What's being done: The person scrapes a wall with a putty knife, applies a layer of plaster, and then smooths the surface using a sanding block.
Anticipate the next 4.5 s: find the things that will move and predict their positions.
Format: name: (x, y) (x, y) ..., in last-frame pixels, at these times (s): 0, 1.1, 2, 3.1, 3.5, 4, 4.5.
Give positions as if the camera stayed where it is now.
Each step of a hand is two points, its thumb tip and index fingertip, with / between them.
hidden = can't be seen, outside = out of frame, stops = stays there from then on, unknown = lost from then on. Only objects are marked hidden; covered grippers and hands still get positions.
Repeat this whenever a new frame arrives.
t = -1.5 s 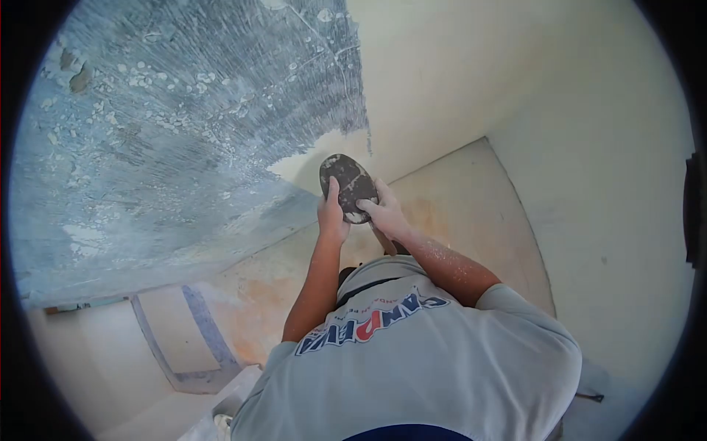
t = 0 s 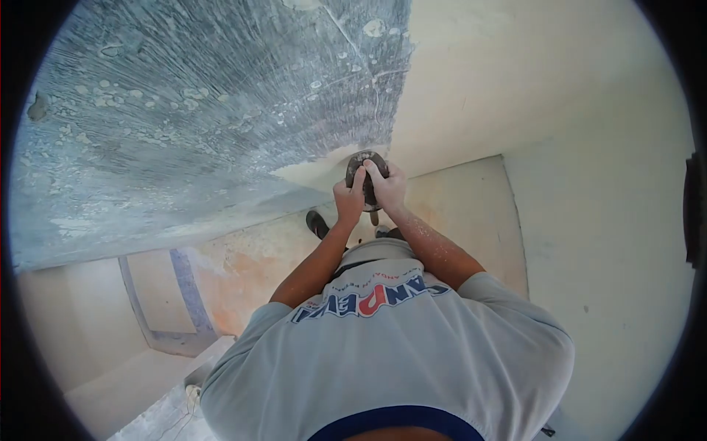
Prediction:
dark oval trowel with wooden handle: (368, 181) (367, 177) (363, 172) (366, 181) (359, 167) (368, 181) (370, 182)
left hand: (362, 169)/(365, 184) (360, 164)/(362, 176) (352, 158)/(359, 169) (355, 158)/(363, 170) (352, 151)/(355, 160) (357, 169)/(364, 171) (361, 167)/(365, 172)
right hand: (367, 164)/(371, 168) (368, 157)/(372, 164) (364, 156)/(368, 158) (367, 159)/(373, 169) (361, 150)/(364, 152) (374, 172)/(373, 173) (373, 173)/(376, 176)

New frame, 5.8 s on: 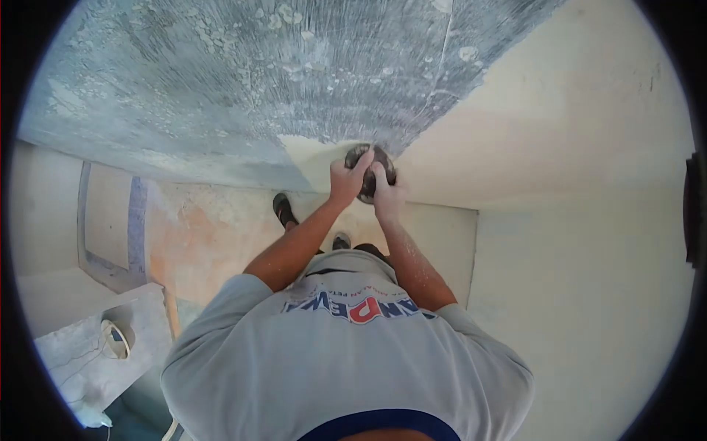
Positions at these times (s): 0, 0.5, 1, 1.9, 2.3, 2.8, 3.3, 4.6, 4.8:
dark oval trowel with wooden handle: (370, 173) (365, 187) (368, 181) (369, 173) (366, 178) (362, 189) (366, 179) (362, 181) (365, 169)
left hand: (368, 157)/(366, 164) (367, 163)/(365, 171) (368, 160)/(367, 168) (367, 154)/(367, 158) (367, 164)/(366, 163) (363, 171)/(363, 172) (364, 167)/(365, 172) (360, 165)/(360, 168) (364, 158)/(363, 165)
right hand: (377, 166)/(378, 169) (374, 176)/(376, 183) (375, 171)/(377, 179) (380, 163)/(379, 169) (374, 172)/(374, 181) (368, 180)/(369, 187) (373, 171)/(375, 179) (369, 174)/(371, 178) (373, 164)/(375, 167)

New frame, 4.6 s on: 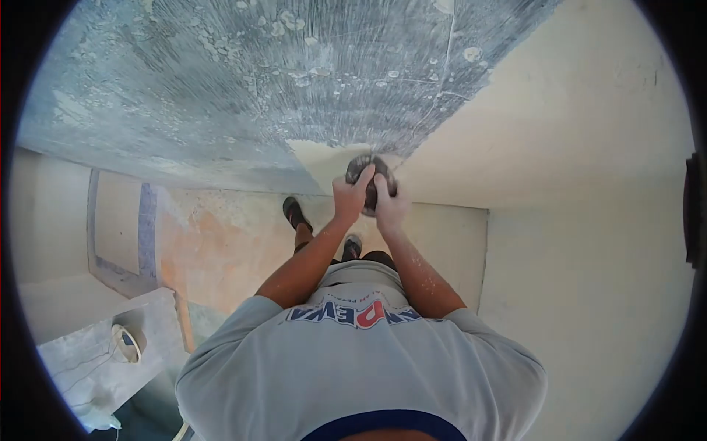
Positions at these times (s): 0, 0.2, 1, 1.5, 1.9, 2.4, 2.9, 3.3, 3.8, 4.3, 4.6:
left hand: (369, 167)/(370, 171) (372, 160)/(372, 168) (373, 164)/(371, 167) (373, 166)/(372, 171) (380, 158)/(375, 162) (380, 162)/(377, 165) (377, 167)/(374, 169) stops

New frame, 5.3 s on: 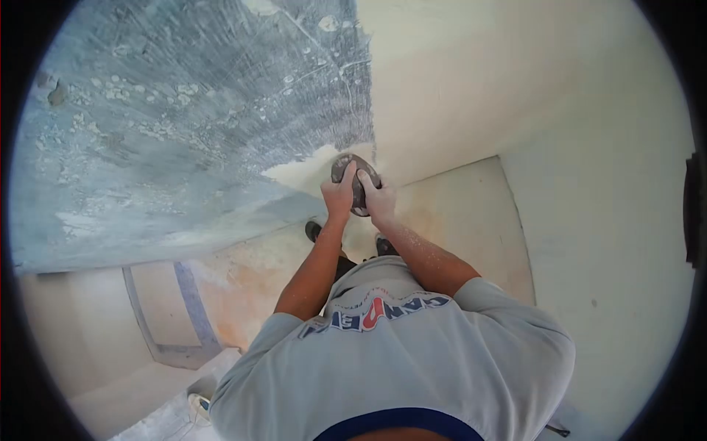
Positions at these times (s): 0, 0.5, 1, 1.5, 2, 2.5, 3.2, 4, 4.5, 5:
dark oval trowel with wooden handle: (357, 184) (357, 180) (352, 176) (355, 178) (357, 179) (361, 180) (349, 173) (419, 213) (449, 247) (433, 291)
left hand: (351, 158)/(349, 161) (352, 156)/(352, 161) (348, 157)/(349, 165) (349, 156)/(350, 163) (352, 156)/(351, 162) (354, 156)/(353, 162) (345, 148)/(341, 152) (342, 199)/(335, 196) (353, 181)/(364, 149) (335, 307)/(335, 300)
right hand: (362, 167)/(365, 174) (363, 171)/(367, 175) (356, 164)/(360, 173) (361, 168)/(365, 179) (363, 166)/(366, 176) (367, 166)/(367, 173) (355, 158)/(361, 163) (428, 204)/(431, 209) (464, 240)/(457, 244) (445, 289)/(440, 287)

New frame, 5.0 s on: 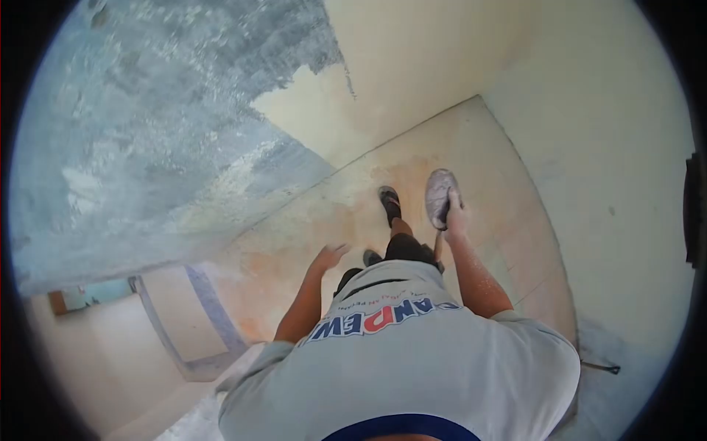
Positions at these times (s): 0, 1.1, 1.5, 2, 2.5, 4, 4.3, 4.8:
dark oval trowel with wooden handle: (442, 200) (312, 236) (346, 143) (333, 104) (328, 106) (327, 106) (327, 106) (319, 93)
left hand: (347, 248)/(347, 245) (287, 236)/(302, 223) (327, 133)/(341, 136) (321, 91)/(331, 99) (319, 97)/(325, 104) (317, 96)/(323, 104) (313, 88)/(319, 98) (309, 81)/(315, 90)
right hand: (453, 190)/(449, 196) (315, 235)/(314, 229) (342, 128)/(347, 135) (328, 85)/(334, 97) (322, 87)/(330, 99) (319, 84)/(325, 94) (323, 85)/(328, 94) (313, 72)/(318, 82)

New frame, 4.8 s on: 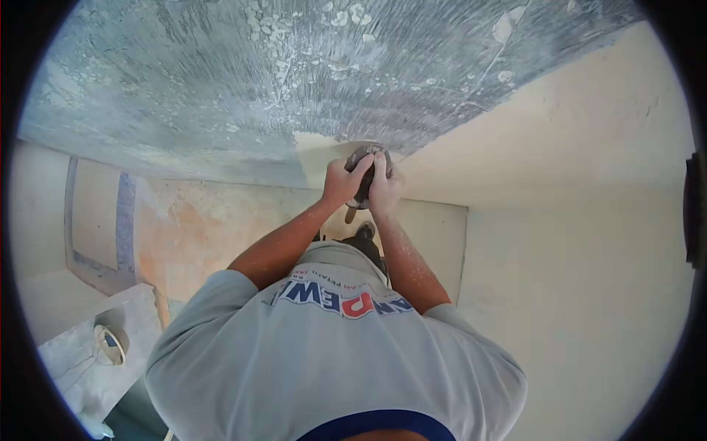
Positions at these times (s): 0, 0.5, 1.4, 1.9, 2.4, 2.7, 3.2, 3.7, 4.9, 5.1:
dark oval trowel with wooden handle: (367, 176) (370, 173) (359, 194) (359, 180) (357, 188) (359, 190) (364, 172) (358, 186) (368, 171) (365, 177)
left hand: (370, 159)/(365, 165) (374, 154)/(367, 161) (365, 172)/(359, 182) (360, 165)/(356, 171) (362, 166)/(354, 176) (362, 168)/(358, 174) (367, 157)/(359, 167) (361, 163)/(354, 173) (377, 149)/(369, 156) (373, 152)/(367, 157)
right hand: (380, 155)/(374, 161) (385, 151)/(380, 156) (375, 171)/(370, 178) (373, 162)/(369, 169) (369, 169)/(367, 175) (372, 169)/(368, 178) (378, 152)/(372, 158) (371, 163)/(366, 172) (384, 148)/(378, 155) (379, 151)/(376, 158)

